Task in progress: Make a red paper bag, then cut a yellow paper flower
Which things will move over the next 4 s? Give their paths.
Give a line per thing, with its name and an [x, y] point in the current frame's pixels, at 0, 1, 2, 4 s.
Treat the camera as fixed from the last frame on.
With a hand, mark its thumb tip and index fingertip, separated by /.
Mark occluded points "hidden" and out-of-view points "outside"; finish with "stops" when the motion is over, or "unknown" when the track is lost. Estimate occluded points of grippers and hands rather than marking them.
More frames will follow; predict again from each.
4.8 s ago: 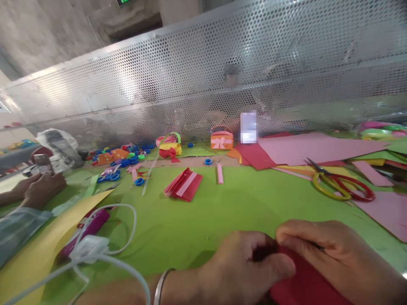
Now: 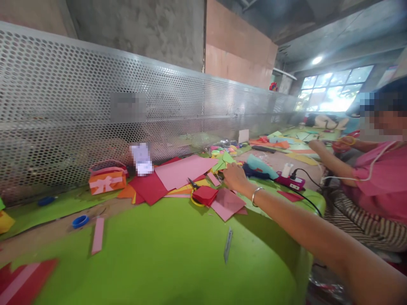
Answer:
yellow square paper: hidden [208, 207] [184, 270] [183, 297]
right hand: [223, 172]/[223, 169] [222, 255]/[209, 261] [252, 300]/[236, 289] unknown

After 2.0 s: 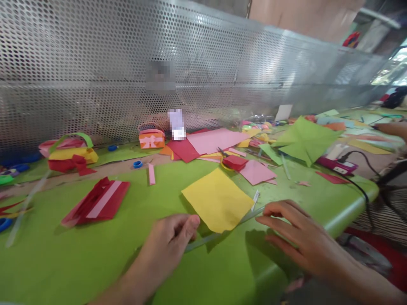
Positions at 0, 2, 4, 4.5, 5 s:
yellow square paper: [218, 200] [213, 217] [190, 214] [190, 208] [183, 211]
translucent glue stick: [216, 236] hidden [35, 211] stops
slim metal craft knife: [255, 201] hidden hidden [267, 187] [267, 191]
left hand: [199, 217]/[198, 241] [212, 277]/[213, 237] [202, 252]/[198, 237] [189, 253]/[208, 225] [206, 242]/[210, 223]

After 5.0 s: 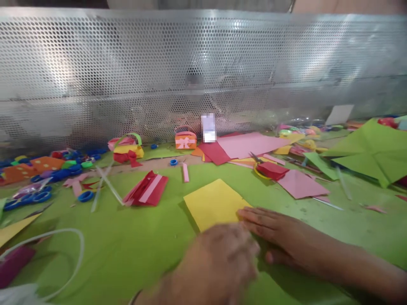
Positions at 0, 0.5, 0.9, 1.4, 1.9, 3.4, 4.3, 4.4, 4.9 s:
yellow square paper: [216, 208] [235, 222] [221, 203] [219, 193] [219, 207] [237, 213] [246, 228] [248, 230] [251, 232]
left hand: [244, 243]/[247, 225] [207, 210]/[205, 187] [197, 191]/[199, 196] [187, 178]/[204, 180] [194, 198]/[198, 191] [227, 223]/[222, 216] [226, 247]/[233, 250] [227, 251]/[235, 256] [234, 253]/[228, 258]
right hand: [264, 259]/[239, 224] [268, 217]/[252, 200] [231, 193]/[232, 195] [239, 185]/[233, 187] [245, 194]/[228, 198] unknown

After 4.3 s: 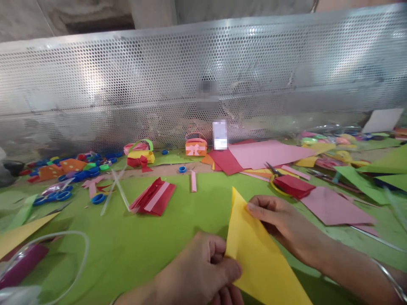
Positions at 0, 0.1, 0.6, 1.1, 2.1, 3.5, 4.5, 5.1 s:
yellow square paper: [261, 258] [263, 262] [267, 265] [273, 300] [218, 235] [250, 251] [261, 275] [221, 265]
left hand: [235, 278]/[244, 285] [235, 284]/[245, 293] [244, 287]/[237, 294] [244, 232]/[229, 262] [198, 193]/[196, 204] [233, 238]/[228, 257] [243, 275]/[237, 300] [206, 198]/[195, 216]
right hand: [243, 210]/[250, 219] [243, 210]/[247, 219] [249, 193]/[251, 208] [231, 240]/[253, 256] [241, 234]/[256, 248] [241, 235]/[245, 238] [245, 208]/[254, 222] [232, 252]/[261, 269]

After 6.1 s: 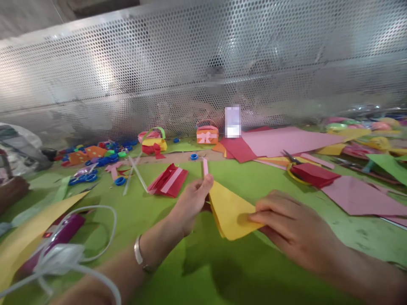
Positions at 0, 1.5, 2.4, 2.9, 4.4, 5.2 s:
yellow square paper: [232, 212] [251, 219] [255, 264] [259, 286] [229, 210] [243, 213]
left hand: [216, 176]/[219, 193] [226, 236]/[242, 211] [254, 245]/[253, 255] [254, 244]/[233, 253] [222, 191]/[223, 189] [236, 202]/[234, 199]
right hand: [256, 218]/[250, 223] [268, 204]/[269, 206] [262, 208]/[255, 214] [260, 238]/[272, 253] [260, 210]/[259, 214] [254, 203]/[249, 198]

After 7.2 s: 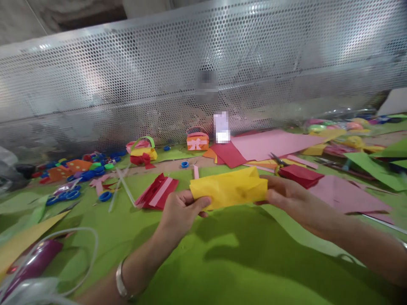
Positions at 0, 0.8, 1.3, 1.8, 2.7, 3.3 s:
yellow square paper: [229, 189] [238, 209] [237, 219] [237, 223] [246, 225] [244, 221]
left hand: [212, 199]/[212, 200] [212, 201]/[213, 203] [212, 209]/[214, 216] [209, 211]/[207, 224] [235, 224]/[234, 218] [235, 231]/[236, 217]
right hand: [259, 188]/[244, 187] [254, 187]/[259, 201] [251, 196]/[264, 208] [252, 201]/[261, 215] [252, 204]/[266, 212] [258, 268]/[259, 260]

